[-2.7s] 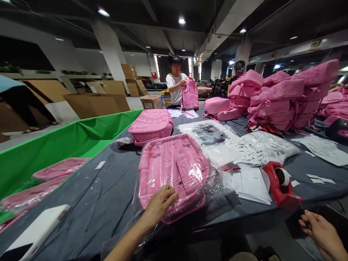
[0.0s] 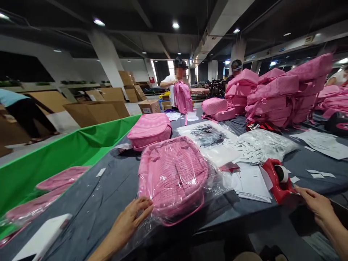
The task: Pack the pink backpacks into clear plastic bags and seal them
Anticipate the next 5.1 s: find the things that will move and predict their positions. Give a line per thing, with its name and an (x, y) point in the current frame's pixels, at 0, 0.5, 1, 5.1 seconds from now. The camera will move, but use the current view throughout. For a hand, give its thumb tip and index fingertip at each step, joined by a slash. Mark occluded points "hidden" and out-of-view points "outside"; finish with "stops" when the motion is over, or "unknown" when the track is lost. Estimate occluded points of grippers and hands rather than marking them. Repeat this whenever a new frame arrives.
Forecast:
pink backpack in clear plastic bag: (173, 176) (174, 178) (194, 170) (77, 161)
right hand: (295, 179)/(293, 191) (297, 202)/(304, 212) (169, 204)/(179, 198) unknown

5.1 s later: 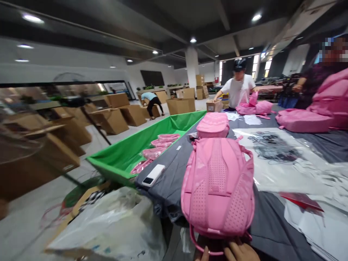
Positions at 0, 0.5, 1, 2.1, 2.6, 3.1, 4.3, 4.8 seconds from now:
pink backpack: hidden hidden (229, 178) (210, 160) (212, 162) (226, 178) (225, 173) (224, 173)

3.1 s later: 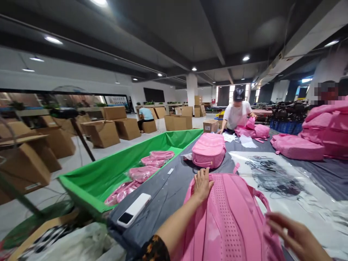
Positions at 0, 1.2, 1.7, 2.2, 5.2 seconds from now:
pink backpack: (226, 219) (224, 213) (222, 212) (221, 211) (226, 217)
left hand: (214, 182)/(214, 173) (265, 193)/(261, 182) unknown

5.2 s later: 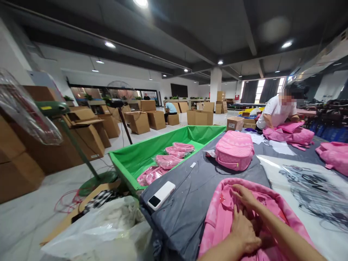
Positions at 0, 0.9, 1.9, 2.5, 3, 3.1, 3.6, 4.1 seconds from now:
pink backpack: (253, 228) outside (264, 256) (264, 251) (269, 249) (269, 250) outside outside
clear plastic bag: hidden hidden hidden (335, 205) (330, 201) (331, 198) (311, 226) (301, 226)
right hand: (232, 189)/(232, 186) outside/(252, 253) outside (320, 238)/(326, 250) outside outside (273, 224)/(277, 233) (258, 226)/(259, 225)

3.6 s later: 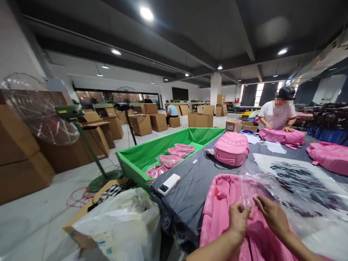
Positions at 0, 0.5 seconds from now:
left hand: (253, 200)/(246, 210) (234, 191)/(235, 182)
right hand: (254, 197)/(259, 206) (243, 199)/(245, 200)

